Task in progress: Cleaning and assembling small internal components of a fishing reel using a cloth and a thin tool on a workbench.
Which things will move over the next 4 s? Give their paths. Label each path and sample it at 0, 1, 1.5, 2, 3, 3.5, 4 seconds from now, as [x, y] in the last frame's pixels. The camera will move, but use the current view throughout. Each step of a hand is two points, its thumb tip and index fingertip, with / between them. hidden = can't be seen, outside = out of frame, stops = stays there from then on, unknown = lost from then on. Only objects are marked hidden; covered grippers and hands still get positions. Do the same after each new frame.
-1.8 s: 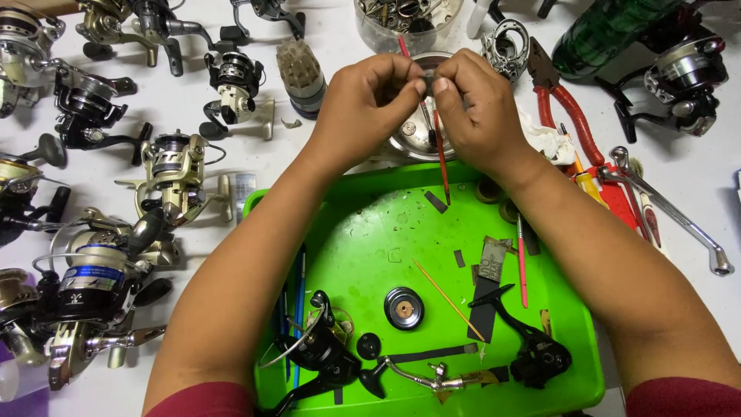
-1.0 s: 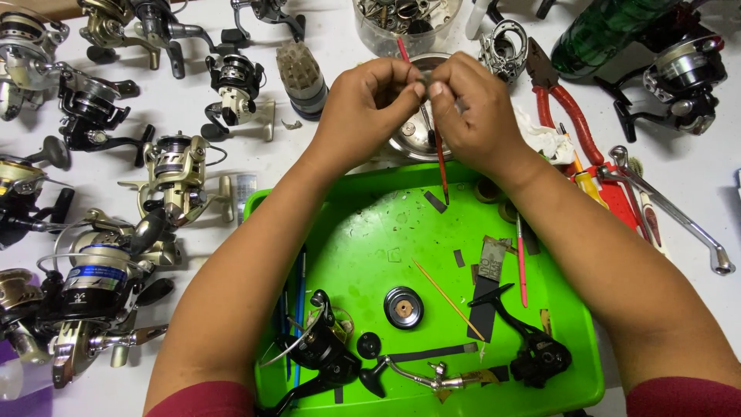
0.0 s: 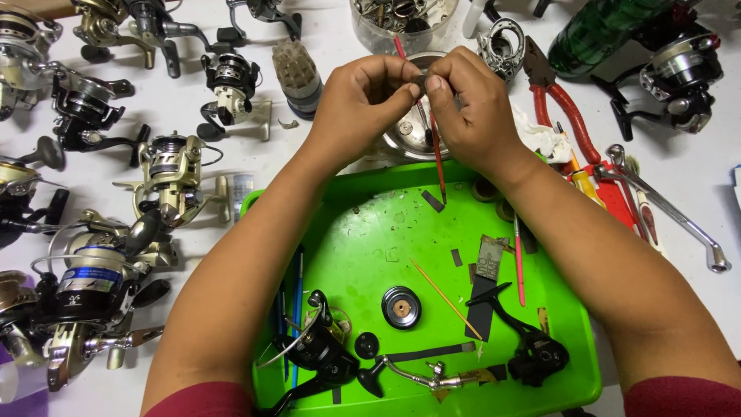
small metal washer: [421, 79] [423, 72] [425, 73] [425, 76] [446, 46] [429, 62] hidden
stained beige cloth: hidden hidden hidden hidden [388, 125] [388, 125] [379, 108]
left hand: [418, 87]/[420, 81] [417, 79]/[416, 77] [421, 83]/[416, 83] [416, 81]/[408, 88] [408, 141]/[408, 147] [383, 186]/[397, 177] [351, 98]/[353, 106]
right hand: [434, 78]/[435, 90] [432, 76]/[437, 90] [436, 76]/[440, 88] [434, 81]/[440, 93] [457, 52]/[456, 61] [444, 69]/[446, 77] [438, 77]/[439, 83]

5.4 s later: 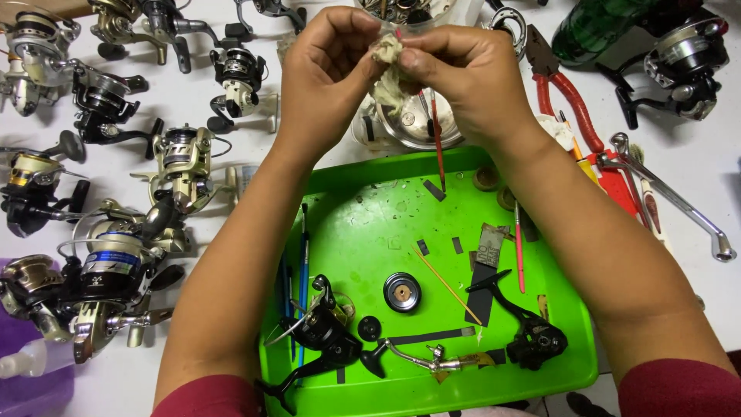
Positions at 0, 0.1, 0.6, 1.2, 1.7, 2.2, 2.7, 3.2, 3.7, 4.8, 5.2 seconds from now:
stained beige cloth: [389, 70] [385, 69] [396, 67] [397, 71] [390, 76] [387, 79] [396, 82] [392, 88] [389, 81] [382, 73] [377, 68]
left hand: [387, 51]/[374, 33] [386, 53]/[372, 29] [397, 62]/[400, 55] [396, 66]/[390, 79] [382, 78]/[383, 77] [390, 78]/[385, 88] [391, 75]/[394, 83] [382, 72]/[380, 82] [384, 72]/[386, 82] [380, 63]/[384, 49] [389, 62]/[380, 42]
right hand: [402, 59]/[400, 48] [401, 60]/[401, 47] [413, 56]/[410, 52] [408, 54]/[411, 57] [406, 68]/[404, 64] [399, 84]/[407, 78] [410, 66]/[408, 62] [413, 67]/[399, 62] [402, 75]/[399, 64] [403, 71]/[396, 61] [396, 67]/[404, 60]

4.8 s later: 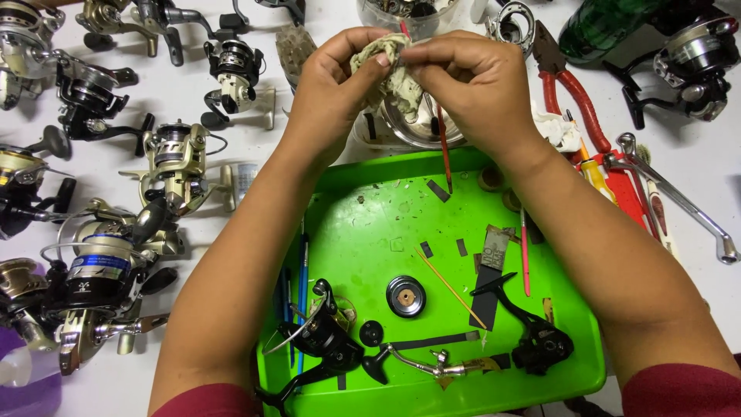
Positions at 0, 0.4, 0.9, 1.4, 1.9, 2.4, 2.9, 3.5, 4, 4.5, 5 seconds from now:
small metal washer: hidden hidden [447, 5] [439, 49] [428, 204] [403, 297] hidden hidden [405, 294] stops
stained beige cloth: [391, 67] [387, 62] [353, 53] [363, 70] [371, 82] stops
left hand: [387, 57]/[391, 42] [398, 56]/[388, 35] [360, 35]/[353, 32] [397, 81]/[372, 74] [382, 277]/[396, 243] [374, 235]/[385, 211] [364, 220]/[374, 200] [360, 210]/[369, 188] [362, 206]/[367, 182] [367, 206]/[374, 182] [364, 182]/[371, 161]
right hand: [411, 66]/[404, 55] [404, 61]/[412, 54] outside/[457, 8] [441, 60]/[450, 42] [434, 208]/[425, 200] [416, 300]/[403, 294] [410, 305]/[414, 301] [418, 299]/[425, 298] [424, 301]/[419, 289] [425, 303]/[428, 292] [439, 253]/[424, 249]

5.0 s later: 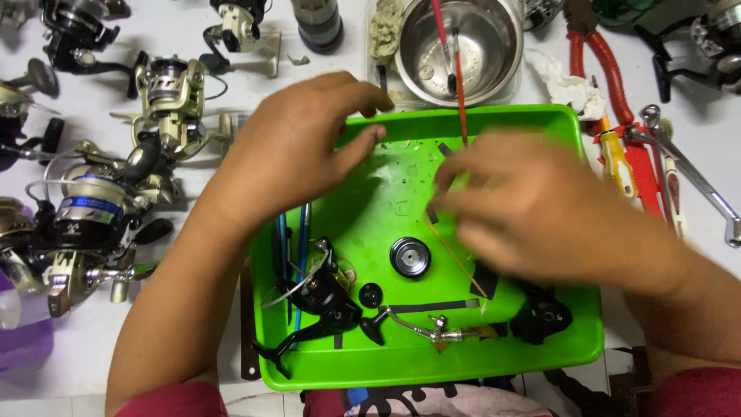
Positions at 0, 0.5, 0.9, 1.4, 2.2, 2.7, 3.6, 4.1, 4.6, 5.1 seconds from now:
thin orange paintbrush: [460, 93] [460, 93] [460, 93] [460, 93] [505, 92] hidden hidden [497, 77] stops
pink paintbrush: [442, 35] [442, 35] [442, 35] [442, 35] [442, 35] [426, 24] [429, 30] stops
small dark washer: hidden hidden hidden hidden hidden hidden hidden hidden [442, 20] outside
left hand: [377, 134]/[385, 111] outside outside [422, 12]/[443, 4] [420, 104]/[421, 104] [415, 54]/[421, 45] [403, 48]/[403, 46] [419, 24]/[431, 9] [424, 16]/[442, 8] outside
right hand: [451, 212]/[436, 207] [440, 63]/[439, 52] [436, 62]/[437, 63] [456, 61]/[451, 63] [463, 65]/[473, 49] [463, 86]/[446, 79] [451, 91]/[436, 86] [469, 48]/[456, 46] [450, 12]/[450, 16] [486, 30]/[477, 19]

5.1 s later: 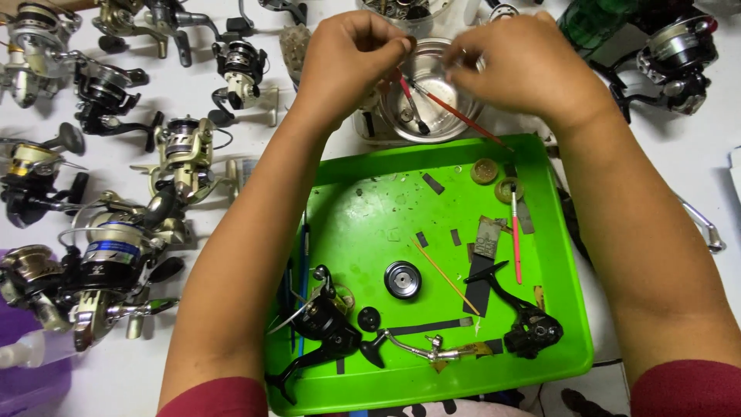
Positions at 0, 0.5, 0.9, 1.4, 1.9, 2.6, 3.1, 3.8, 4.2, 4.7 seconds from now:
thin orange paintbrush: [459, 115] [439, 102] [455, 46] [446, 63] [502, 58] [474, 70] [492, 73] [489, 71] [473, 90] [498, 78]
small dark washer: [410, 43] [395, 53] [393, 57] [396, 67] [395, 66] [398, 73] [401, 70] [402, 73] [402, 77] [400, 70]
left hand: [406, 40]/[406, 49] [398, 60]/[398, 48] [390, 64]/[392, 49] [394, 76]/[397, 56] [393, 77]/[398, 52] [401, 85]/[405, 48] [400, 83]/[405, 49] [403, 85]/[407, 48] [399, 87]/[408, 49] [396, 80]/[404, 50]
right hand: [451, 76]/[444, 67] [446, 85]/[431, 106] [435, 65]/[434, 61] [429, 77]/[431, 78] [449, 60]/[452, 49] [434, 77]/[430, 63] [436, 77]/[430, 68] [434, 71]/[430, 65] [425, 90]/[421, 84] [448, 71]/[444, 72]

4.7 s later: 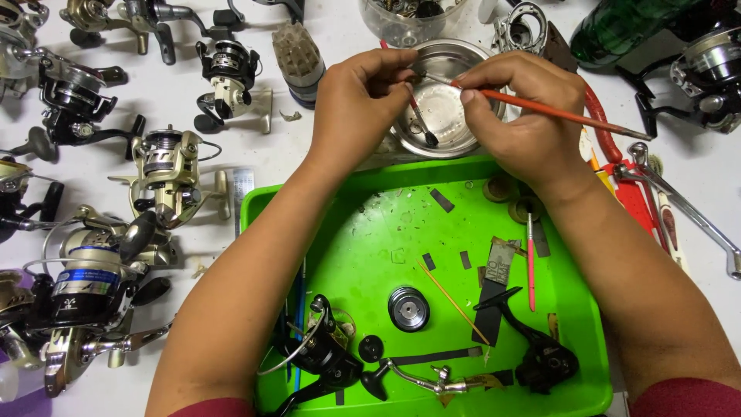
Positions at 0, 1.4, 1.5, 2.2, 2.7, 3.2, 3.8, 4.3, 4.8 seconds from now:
thin orange paintbrush: [535, 107] [520, 106] [514, 113] [525, 109] [526, 106] [523, 111] [520, 112] [525, 111] [529, 112]
left hand: [405, 88]/[416, 55] [423, 83]/[421, 56] stops
right hand: [468, 86]/[463, 87] [451, 83]/[451, 73] [444, 99]/[442, 90] [451, 84]/[451, 75] [458, 82]/[456, 79] [455, 85]/[454, 85] [449, 92]/[453, 95] [458, 83]/[460, 88] [453, 89]/[459, 97]

